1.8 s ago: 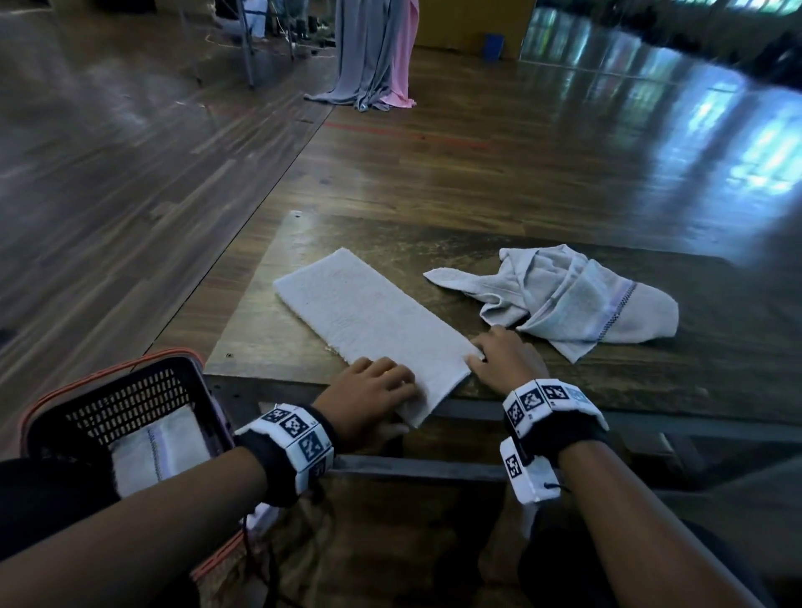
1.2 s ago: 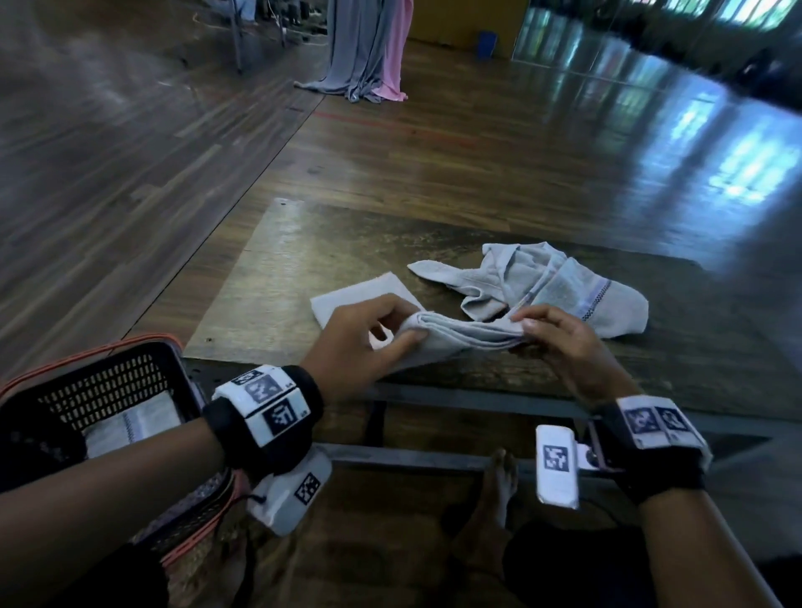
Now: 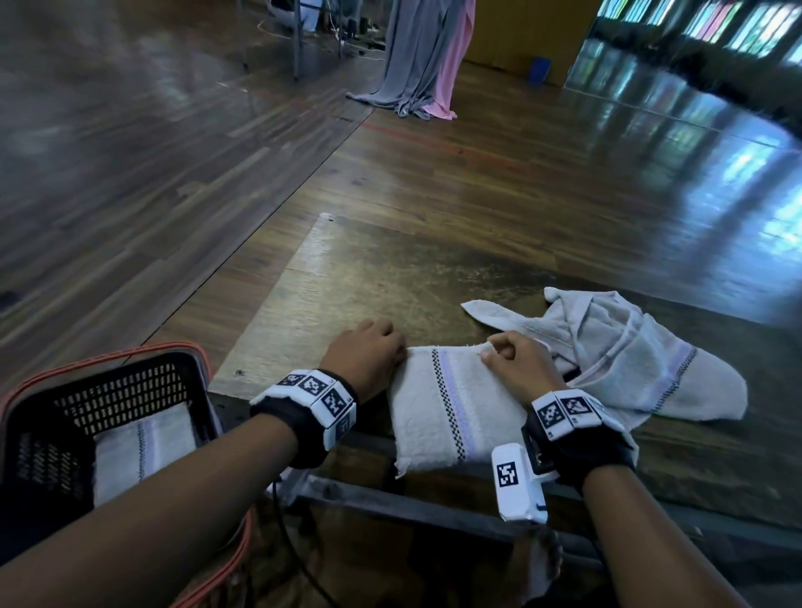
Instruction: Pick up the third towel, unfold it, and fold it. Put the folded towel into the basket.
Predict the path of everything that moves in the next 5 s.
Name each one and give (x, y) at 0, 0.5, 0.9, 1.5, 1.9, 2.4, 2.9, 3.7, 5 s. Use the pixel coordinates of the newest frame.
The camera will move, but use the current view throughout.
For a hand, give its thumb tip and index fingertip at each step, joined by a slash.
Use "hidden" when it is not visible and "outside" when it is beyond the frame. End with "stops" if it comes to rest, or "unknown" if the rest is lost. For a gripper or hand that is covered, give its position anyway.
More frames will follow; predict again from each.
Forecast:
white striped towel: (451, 405) (437, 412) (441, 413) (445, 417) (446, 411) (443, 410) (440, 473) outside (135, 446)
left hand: (403, 350)/(400, 342) (399, 337)/(400, 339) (420, 353)/(425, 351) (429, 356)/(432, 352) (425, 373)/(422, 338) (400, 372)/(369, 382) (385, 449)/(391, 445) outside (96, 461)/(92, 453)
right hand: (484, 347)/(490, 340) (485, 367)/(492, 366) (483, 368)/(491, 368) (489, 367)/(481, 363) (465, 384)/(488, 353) (482, 399)/(502, 431) (482, 451)/(490, 441) (220, 588)/(228, 563) (178, 426)/(186, 413)

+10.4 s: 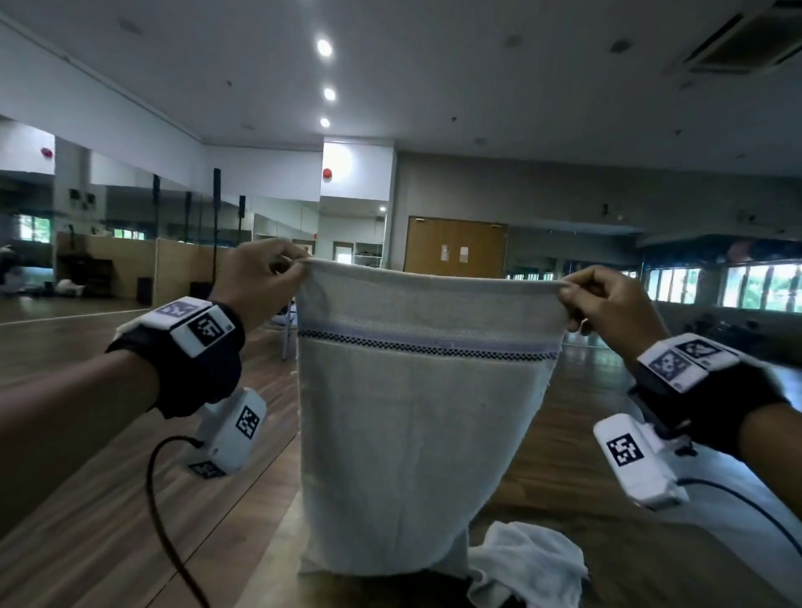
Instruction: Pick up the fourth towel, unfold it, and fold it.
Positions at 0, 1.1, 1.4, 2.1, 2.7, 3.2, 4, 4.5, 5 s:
white striped towel: (414, 432) outside outside outside outside outside (397, 540) outside outside
left hand: (308, 262)/(308, 260) outside outside (293, 600)/(297, 599) outside outside (284, 442)/(288, 441) outside (290, 607)/(295, 603)
right hand: (562, 288)/(559, 287) outside outside outside outside outside (528, 470)/(518, 462) outside outside

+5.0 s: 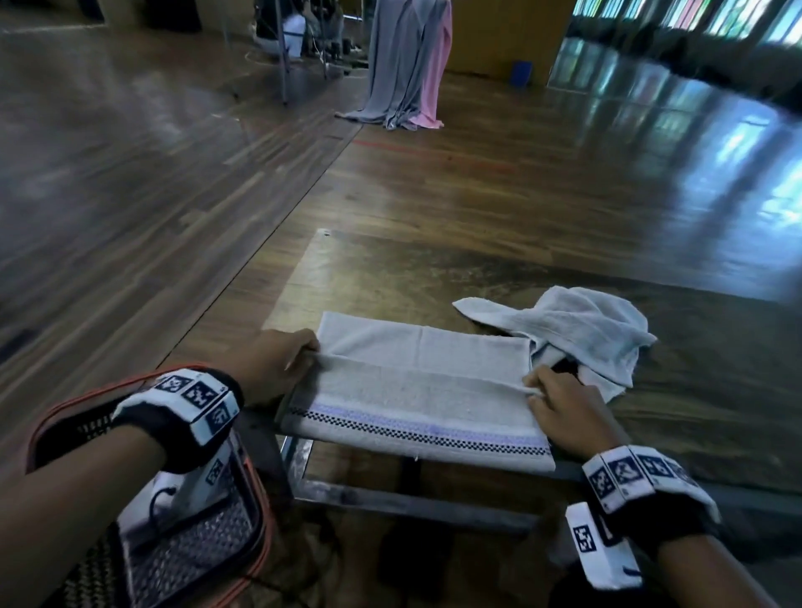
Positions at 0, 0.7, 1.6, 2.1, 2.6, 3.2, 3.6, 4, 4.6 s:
white striped towel: (424, 395) (425, 397) (425, 279) (415, 361) (415, 361) (410, 380) (415, 382) (391, 384) (404, 397)
left hand: (312, 356)/(317, 351) (318, 331)/(321, 329) (295, 310)/(303, 287) (300, 385)/(304, 382) (312, 397)/(313, 377) (384, 369)/(384, 336) (319, 388)/(302, 355) (300, 401)/(279, 402) (288, 387)/(275, 374)
right hand: (528, 391)/(526, 389) (533, 360)/(527, 356) (559, 329)/(554, 309) (529, 405)/(517, 395) (515, 402)/(509, 384) (414, 380)/(411, 350) (502, 394)/(515, 366) (375, 303)/(373, 302) (306, 307)/(302, 304)

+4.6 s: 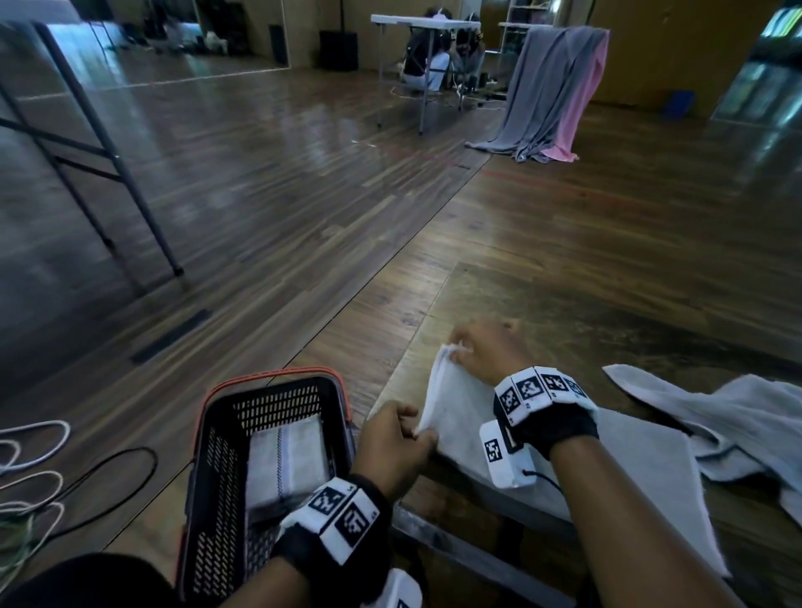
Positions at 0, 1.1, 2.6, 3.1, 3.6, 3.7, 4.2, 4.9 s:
white striped towel: (551, 470) (495, 401) (585, 511) (586, 502) (574, 493) (573, 493) (576, 486) (585, 523)
left hand: (433, 427)/(420, 411) (498, 521)/(517, 484) (529, 432)/(539, 428) (533, 414)/(535, 411) (519, 407)/(529, 399) (544, 422)/(556, 416) (518, 436)/(495, 405) (532, 494)/(517, 510)
right hand: (452, 346)/(447, 342) (563, 400)/(567, 398) (642, 461)/(642, 455) (645, 443)/(653, 446) (631, 449)/(620, 441) (617, 457)/(614, 445) (644, 466)/(662, 451) (633, 514)/(655, 532)

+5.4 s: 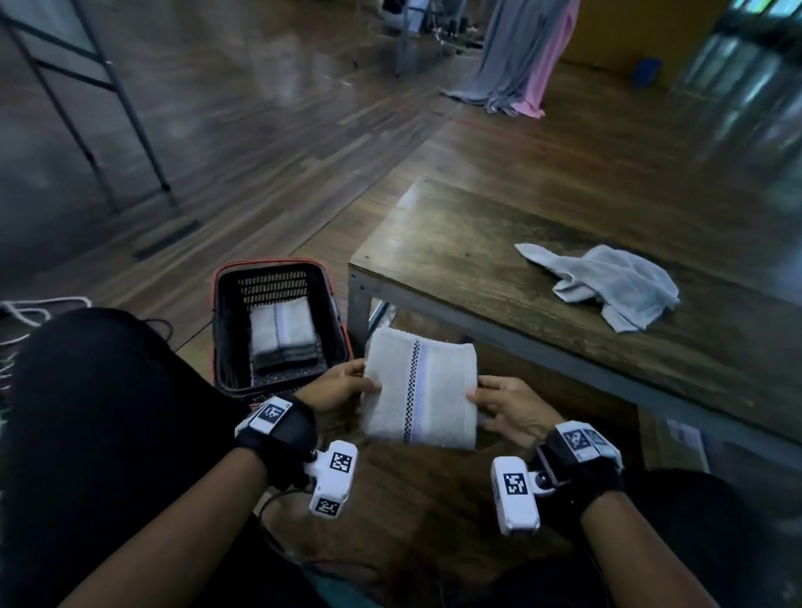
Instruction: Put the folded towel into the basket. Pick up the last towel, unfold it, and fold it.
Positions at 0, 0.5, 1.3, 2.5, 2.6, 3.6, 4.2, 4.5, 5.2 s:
white striped towel: (421, 389) (304, 372) (286, 317) (264, 302) (264, 302) hidden hidden hidden hidden
white striped towel: (614, 283) (614, 283) (614, 283) (614, 283) (614, 283) (620, 279) (653, 333) (703, 284) outside
left hand: (378, 393)/(392, 375) (262, 377)/(261, 373) (258, 318)/(255, 313) (256, 271)/(244, 280) (270, 226)/(257, 237) (602, 294)/(608, 298) (662, 302)/(661, 298) (705, 205)/(678, 214) outside
right hand: (463, 397)/(457, 385) (340, 356)/(333, 351) (311, 311)/(312, 308) (293, 287)/(298, 283) (323, 266)/(325, 261) (635, 322)/(628, 310) (684, 329)/(689, 328) outside unknown

